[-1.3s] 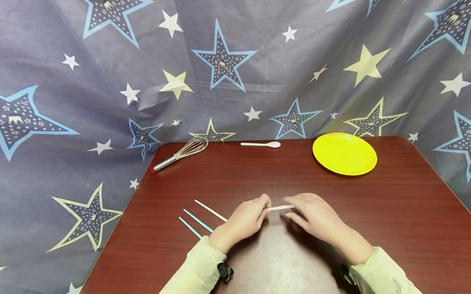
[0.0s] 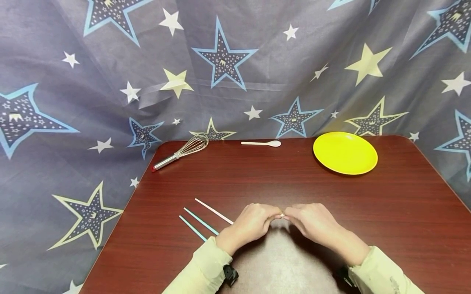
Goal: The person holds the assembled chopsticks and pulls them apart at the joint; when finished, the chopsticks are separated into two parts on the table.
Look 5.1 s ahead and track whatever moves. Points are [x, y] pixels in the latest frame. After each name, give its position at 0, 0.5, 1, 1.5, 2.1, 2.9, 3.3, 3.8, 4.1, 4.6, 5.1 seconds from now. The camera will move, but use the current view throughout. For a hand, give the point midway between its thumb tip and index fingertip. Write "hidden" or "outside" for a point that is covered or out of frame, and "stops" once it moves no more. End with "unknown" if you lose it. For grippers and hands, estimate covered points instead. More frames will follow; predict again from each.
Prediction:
pink chopstick tip half: [267, 217] [261, 200] [266, 186] stops
pink chopstick handle half: [295, 217] [308, 210] [316, 219] [317, 226] [316, 226] hidden hidden hidden hidden hidden hidden
left hand: [275, 216] [261, 200] [262, 186] [263, 184] [264, 183] [242, 195] [223, 201] [208, 207] stops
right hand: [284, 218] [295, 211] [307, 218] [310, 225] [308, 225] [297, 221] stops

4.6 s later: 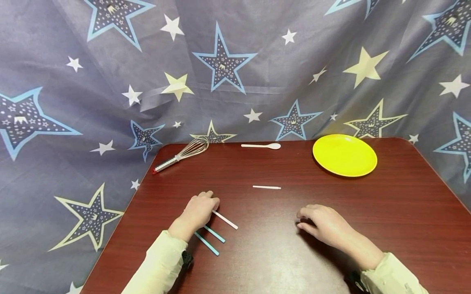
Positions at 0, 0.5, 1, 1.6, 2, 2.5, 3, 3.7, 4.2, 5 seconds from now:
pink chopstick tip half: [208, 208] [210, 207] [227, 210] [258, 217] [264, 217] [267, 215] [271, 211] [267, 199] [267, 189] [269, 189]
pink chopstick handle half: [227, 221] [231, 220] [253, 214] [283, 217] [290, 217] [294, 216] [298, 212] [315, 210] [316, 216] [317, 222]
left hand: [208, 208] [209, 208] [228, 210] [265, 216] [271, 218] [275, 214] [280, 210] [268, 199] [262, 191] [264, 189]
right hand: [293, 222] [294, 222] [287, 217] [273, 218] [278, 218] [279, 216] [283, 211] [300, 206] [309, 216] [309, 221]

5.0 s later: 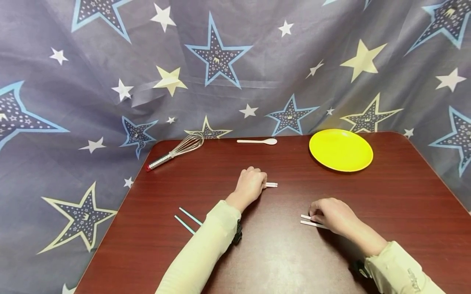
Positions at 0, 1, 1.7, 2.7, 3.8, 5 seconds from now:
blue chopstick tip half: [190, 216] [190, 216] [190, 216] [191, 218] [207, 212] [258, 219]
blue chopstick handle half: [205, 233] [205, 233] [205, 233] [207, 232] [229, 223] [280, 219]
left hand: [260, 185] [259, 185] [236, 192] [192, 219] [210, 213] [266, 219]
right hand: [306, 218] [307, 218] [298, 214] [290, 215] [287, 214] [274, 218]

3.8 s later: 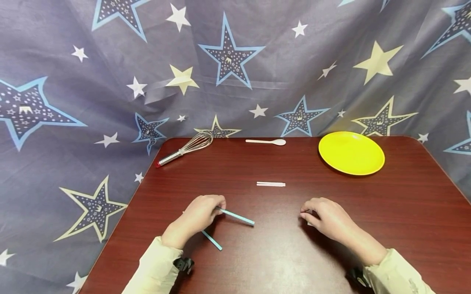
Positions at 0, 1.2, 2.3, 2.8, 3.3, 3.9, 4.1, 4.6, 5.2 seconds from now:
blue chopstick tip half: [216, 209] [268, 218] [264, 201] [268, 191] [269, 187] stops
blue chopstick handle half: [242, 219] [294, 217] [314, 208] [318, 214] [319, 219] [321, 221] [321, 221] [321, 221] [317, 222]
left hand: [218, 211] [274, 219] [261, 201] [262, 191] [264, 187] [265, 186] [265, 186] [262, 185] [237, 198]
right hand: [296, 215] [282, 219] [303, 207] [315, 214] [315, 219] [315, 219] [316, 220] [314, 217] [308, 215]

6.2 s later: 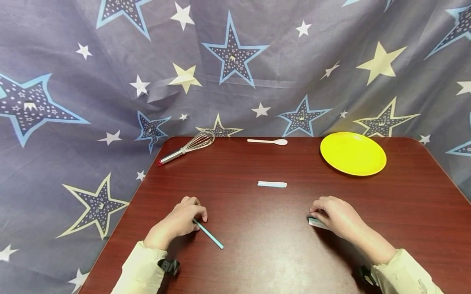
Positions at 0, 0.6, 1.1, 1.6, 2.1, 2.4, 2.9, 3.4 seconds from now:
blue chopstick tip half: [194, 220] [198, 220] [226, 215] [257, 211] [270, 212] [271, 213] [271, 211] [266, 199]
blue chopstick handle half: [213, 238] [221, 234] [250, 223] [281, 213] [295, 212] [296, 213] [301, 214] [317, 207]
left hand: [198, 225] [200, 225] [225, 216] [260, 211] [275, 212] [276, 214] [276, 212] [265, 198]
right hand: [307, 214] [308, 214] [301, 213] [284, 207] [282, 216] [285, 216] [286, 214] [307, 207]

